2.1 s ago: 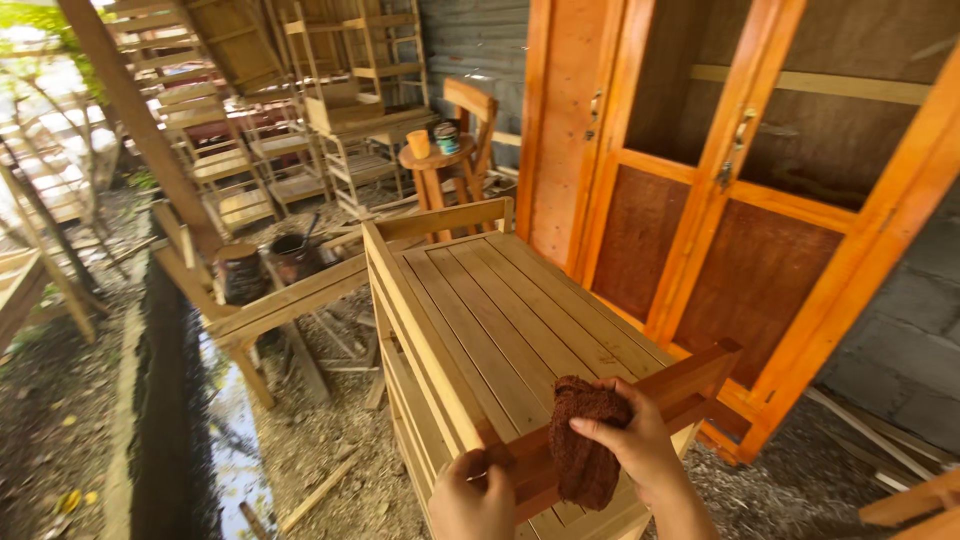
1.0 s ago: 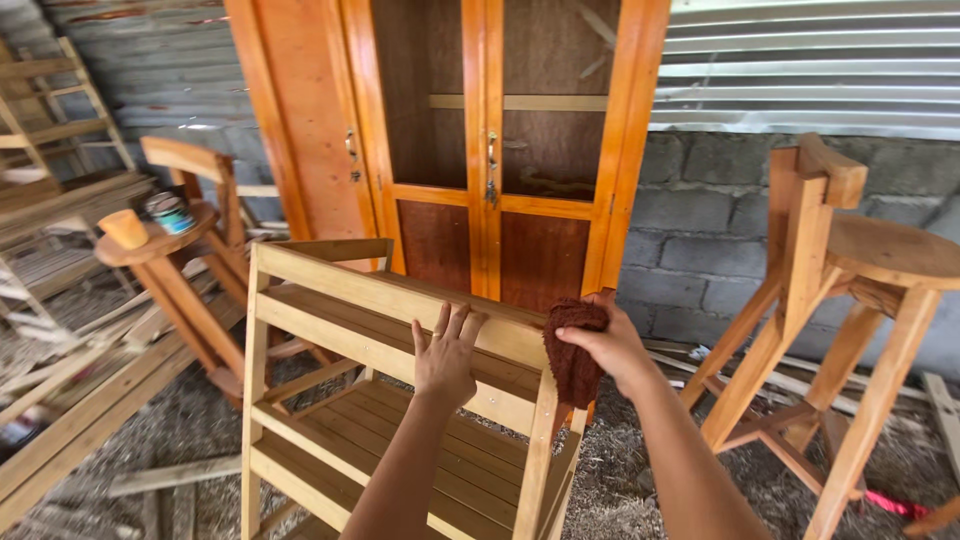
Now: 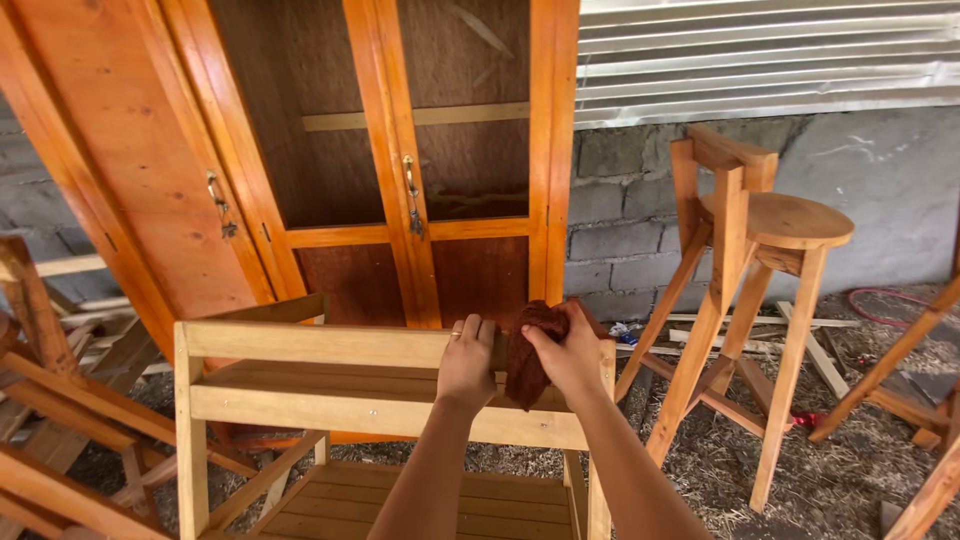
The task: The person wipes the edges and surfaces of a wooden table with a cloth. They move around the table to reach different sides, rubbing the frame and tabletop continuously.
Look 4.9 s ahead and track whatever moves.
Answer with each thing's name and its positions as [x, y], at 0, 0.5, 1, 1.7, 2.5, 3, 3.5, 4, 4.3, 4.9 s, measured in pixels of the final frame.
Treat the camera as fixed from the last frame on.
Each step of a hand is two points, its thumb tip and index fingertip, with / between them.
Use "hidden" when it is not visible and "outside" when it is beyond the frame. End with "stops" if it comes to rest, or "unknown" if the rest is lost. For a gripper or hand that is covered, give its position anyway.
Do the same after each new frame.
dark reddish-brown cloth: [531, 349] [544, 349] [559, 350] [529, 373] [492, 426] [570, 411] [628, 351] [628, 364] [633, 438] [636, 380]
left hand: [483, 376]/[493, 333] [481, 356]/[496, 318] [488, 353]/[502, 315] [451, 385]/[445, 323] [392, 426]/[375, 378] [439, 394]/[429, 342] [556, 420]/[532, 327] [552, 452]/[555, 342] [558, 459]/[574, 383] [557, 447]/[556, 411]
right hand: [529, 328]/[548, 316] [554, 318]/[568, 306] [569, 324]/[579, 314] [513, 356]/[535, 336] [495, 388]/[511, 386] [613, 387]/[586, 370] [621, 345]/[640, 320] [624, 376]/[634, 349] [630, 442]/[639, 418] [636, 402]/[637, 368]

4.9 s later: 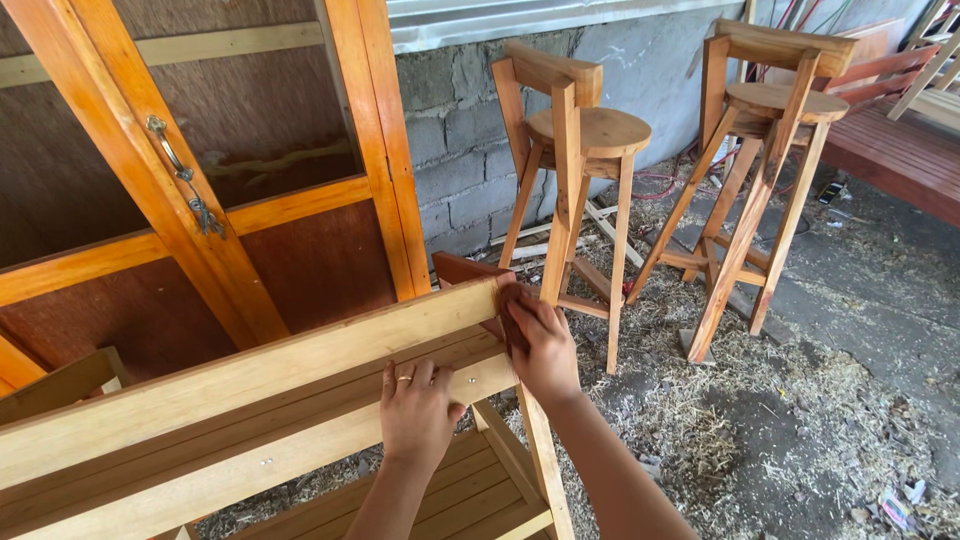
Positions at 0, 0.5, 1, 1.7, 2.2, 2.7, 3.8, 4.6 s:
dark reddish-brown cloth: [514, 314] [546, 413] [477, 305] [429, 325] [419, 323] [420, 320] [526, 376] [521, 353]
left hand: [458, 406]/[446, 372] [459, 413]/[443, 380] [425, 363]/[406, 323] [304, 352]/[313, 321] [300, 343]/[311, 313] [309, 348]/[310, 300] [431, 413]/[431, 365] [432, 412]/[420, 362]
right hand: [519, 334]/[513, 303] [541, 420]/[542, 393] [478, 319]/[473, 285] [415, 318]/[419, 287] [408, 324]/[409, 293] [410, 318]/[413, 288] [528, 385]/[525, 360] [513, 358]/[534, 323]

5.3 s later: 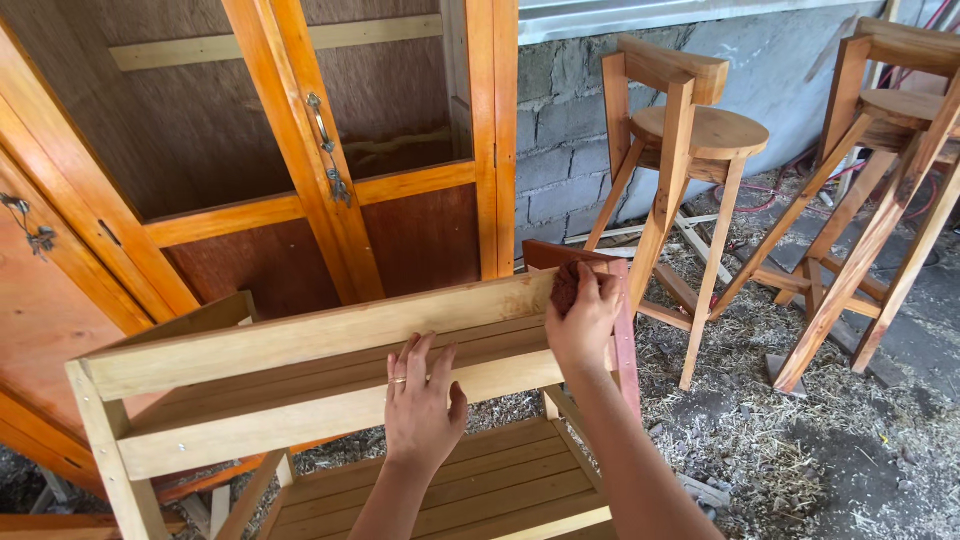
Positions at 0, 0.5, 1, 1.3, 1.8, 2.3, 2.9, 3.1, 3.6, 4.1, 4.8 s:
dark reddish-brown cloth: [569, 289] [329, 341] [364, 329] [528, 306] [570, 316] [595, 311] [496, 313] [444, 324] [294, 348] [203, 363] [367, 331]
left hand: [451, 388]/[450, 346] [309, 414]/[299, 362] [314, 380]/[305, 331] [423, 359]/[425, 300] [421, 357]/[421, 292] [441, 368]/[438, 303] [375, 390]/[359, 328] [320, 402]/[303, 338] [189, 445]/[165, 386] [125, 469]/[101, 412] [220, 411]/[197, 354]
right hand: [556, 295]/[582, 260] [308, 347]/[330, 296] [368, 345]/[364, 306] [525, 315]/[526, 273] [512, 307]/[548, 274] [597, 295]/[603, 266] [464, 332]/[491, 282] [403, 342]/[429, 290] [249, 374]/[266, 312] [156, 383]/[156, 327] [363, 343]/[364, 307]

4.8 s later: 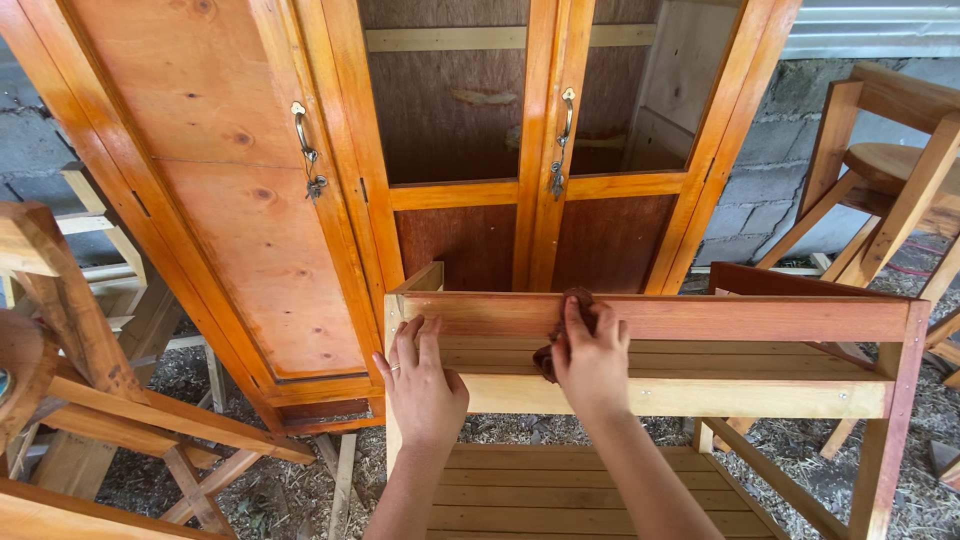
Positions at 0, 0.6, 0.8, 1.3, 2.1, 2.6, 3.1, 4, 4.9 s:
dark reddish-brown cloth: [570, 328] [446, 321] [533, 329] [395, 315] [405, 340] [403, 343] [403, 361] [413, 365] [406, 386]
left hand: [440, 375]/[432, 318] [398, 382]/[386, 326] [415, 377]/[406, 323] [373, 387]/[350, 332] [360, 387]/[339, 335] [358, 389]/[337, 336] [358, 390]/[338, 339] [371, 387]/[351, 335] [357, 403]/[344, 349]
right hand: [562, 339]/[572, 305] [452, 341]/[437, 311] [531, 356]/[523, 315] [398, 301]/[401, 262] [408, 340]/[412, 297] [403, 327]/[405, 285] [408, 341]/[412, 300] [422, 414]/[419, 348] [403, 428]/[411, 374]

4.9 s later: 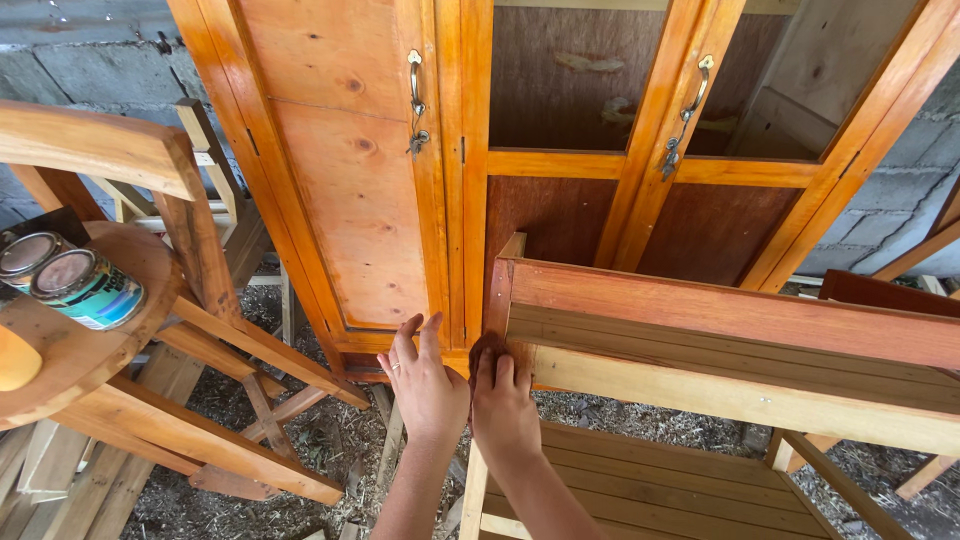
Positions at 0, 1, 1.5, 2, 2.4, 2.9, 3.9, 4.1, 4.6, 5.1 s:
dark reddish-brown cloth: [486, 359] [493, 328] [493, 389] [498, 412] [485, 414] [484, 419] [485, 412] [475, 357] [479, 410] [502, 413]
left hand: [440, 369]/[434, 314] [445, 376]/[444, 320] [449, 372]/[445, 323] [450, 361]/[452, 324] [442, 357]/[442, 324] [443, 349]/[445, 316] [438, 354]/[444, 318] [434, 359]/[438, 320] [439, 366]/[442, 328] [444, 366]/[450, 326]
right hand: [478, 400]/[493, 348] [497, 323]/[502, 275] [483, 372]/[504, 335] [474, 348]/[478, 338] [474, 364]/[508, 315] [482, 354]/[503, 318] [477, 346]/[484, 330] [486, 321]/[496, 300] [474, 337]/[506, 308] [483, 368]/[482, 357]

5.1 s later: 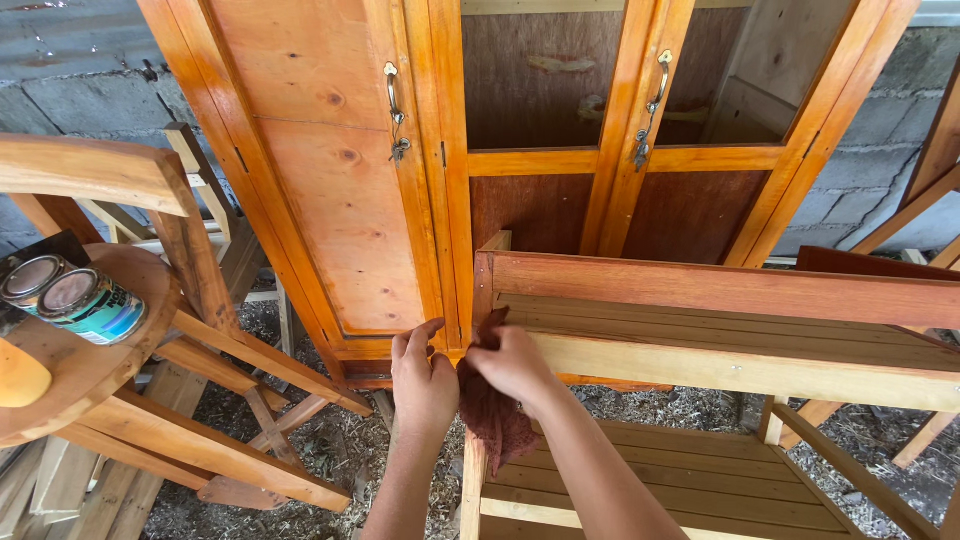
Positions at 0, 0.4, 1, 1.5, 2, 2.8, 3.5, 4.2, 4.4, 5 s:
dark reddish-brown cloth: [492, 402] [513, 402] [559, 355] [533, 372] [571, 374] [497, 340] [559, 352] [731, 381] [783, 388] [929, 400]
left hand: [434, 360]/[437, 321] [475, 377]/[488, 335] [530, 378]/[528, 362] [534, 362]/[507, 351] [554, 384]/[551, 367] [463, 409]/[454, 376] [512, 403]/[510, 372] [695, 431]/[689, 350] [738, 439]/[734, 361] [780, 424]/[805, 381]
right hand: [471, 359]/[471, 350] [510, 377]/[500, 353] [584, 351]/[584, 312] [580, 376]/[602, 360] [562, 374]/[571, 353] [496, 383]/[478, 349] [556, 385]/[542, 367] [731, 422]/[721, 395] [781, 435]/[775, 403] [907, 451]/[909, 420]

